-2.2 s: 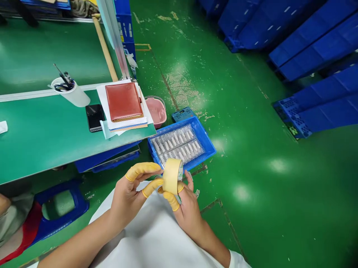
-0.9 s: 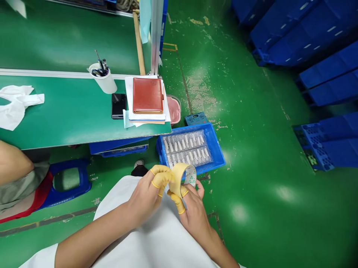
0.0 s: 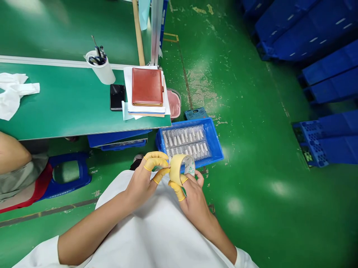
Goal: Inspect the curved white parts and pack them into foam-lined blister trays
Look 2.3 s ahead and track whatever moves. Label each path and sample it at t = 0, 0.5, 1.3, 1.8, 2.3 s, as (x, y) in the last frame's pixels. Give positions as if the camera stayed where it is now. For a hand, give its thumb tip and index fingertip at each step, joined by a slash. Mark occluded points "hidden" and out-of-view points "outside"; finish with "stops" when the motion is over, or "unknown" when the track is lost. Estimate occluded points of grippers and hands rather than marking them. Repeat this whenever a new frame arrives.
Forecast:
left hand: (164, 168)/(166, 166) (161, 167)/(163, 167) (160, 169)/(165, 169) (160, 165)/(166, 164) (164, 167)/(161, 157)

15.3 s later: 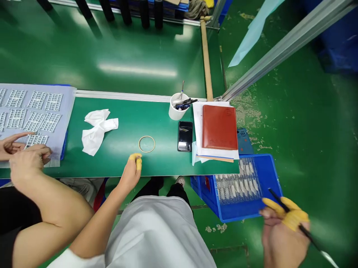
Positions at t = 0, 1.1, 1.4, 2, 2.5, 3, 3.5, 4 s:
thin yellow tape roll: (147, 144) (210, 226) (243, 267) (218, 222) (222, 226) (245, 260) (248, 266) (244, 264)
black pen: (302, 227) outside outside outside hidden hidden hidden hidden
pen cap: hidden (169, 233) outside outside outside outside outside outside
left hand: (143, 161)/(144, 160) (183, 240)/(189, 223) outside (233, 264)/outside outside outside outside outside
right hand: (297, 197)/(278, 199) outside outside outside/(293, 254) unknown

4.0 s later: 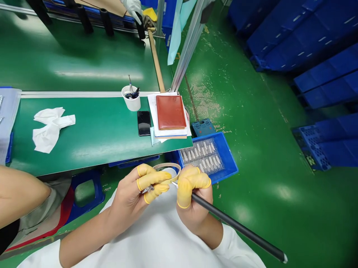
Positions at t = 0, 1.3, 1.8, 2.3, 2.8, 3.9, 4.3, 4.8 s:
black pen: (228, 220) (227, 207) (226, 203) (221, 191) (221, 180) (217, 197) (218, 201) (215, 170)
pen cap: (148, 189) (148, 184) (148, 183) (145, 184) (144, 177) (145, 184) (148, 185) (148, 182)
left hand: (163, 187)/(170, 174) (163, 182)/(172, 169) (163, 182)/(171, 169) (158, 179)/(165, 172) (158, 173)/(163, 166) (159, 181)/(165, 173) (163, 182)/(168, 174) (162, 181)/(169, 171)
right hand: (178, 177)/(182, 190) (180, 171)/(184, 182) (179, 171)/(185, 183) (187, 168)/(189, 182) (201, 166)/(196, 170) (174, 170)/(181, 182) (191, 174)/(192, 172) (201, 154)/(192, 157)

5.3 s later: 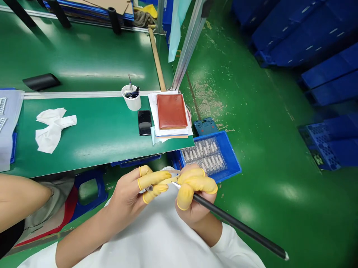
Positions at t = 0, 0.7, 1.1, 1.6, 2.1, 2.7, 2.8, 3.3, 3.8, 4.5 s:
thin yellow tape roll: (172, 176) (170, 174) (170, 174) (169, 176) (170, 179) (172, 177) (171, 176) (166, 187) (157, 182) (150, 163)
black pen: (229, 218) (226, 211) (227, 209) (227, 208) (230, 210) (211, 168) (213, 173) (191, 167) (178, 164) hidden
pen cap: (149, 188) hidden hidden hidden hidden (151, 184) (151, 182) (147, 174) (144, 167) hidden
left hand: (162, 185)/(171, 177) (162, 185)/(172, 176) (161, 186)/(170, 178) (160, 188)/(168, 179) (162, 189)/(170, 179) (163, 181)/(172, 171) (164, 181)/(171, 172) (145, 161)/(156, 154) (148, 170)/(148, 160) (123, 114)/(125, 113)
right hand: (178, 183)/(181, 186) (176, 175)/(180, 187) (175, 175)/(181, 186) (173, 176)/(181, 188) (175, 177)/(180, 186) (193, 159)/(187, 165) (193, 160)/(188, 166) (186, 153)/(175, 163) (170, 155)/(167, 164) (164, 137)/(155, 140)

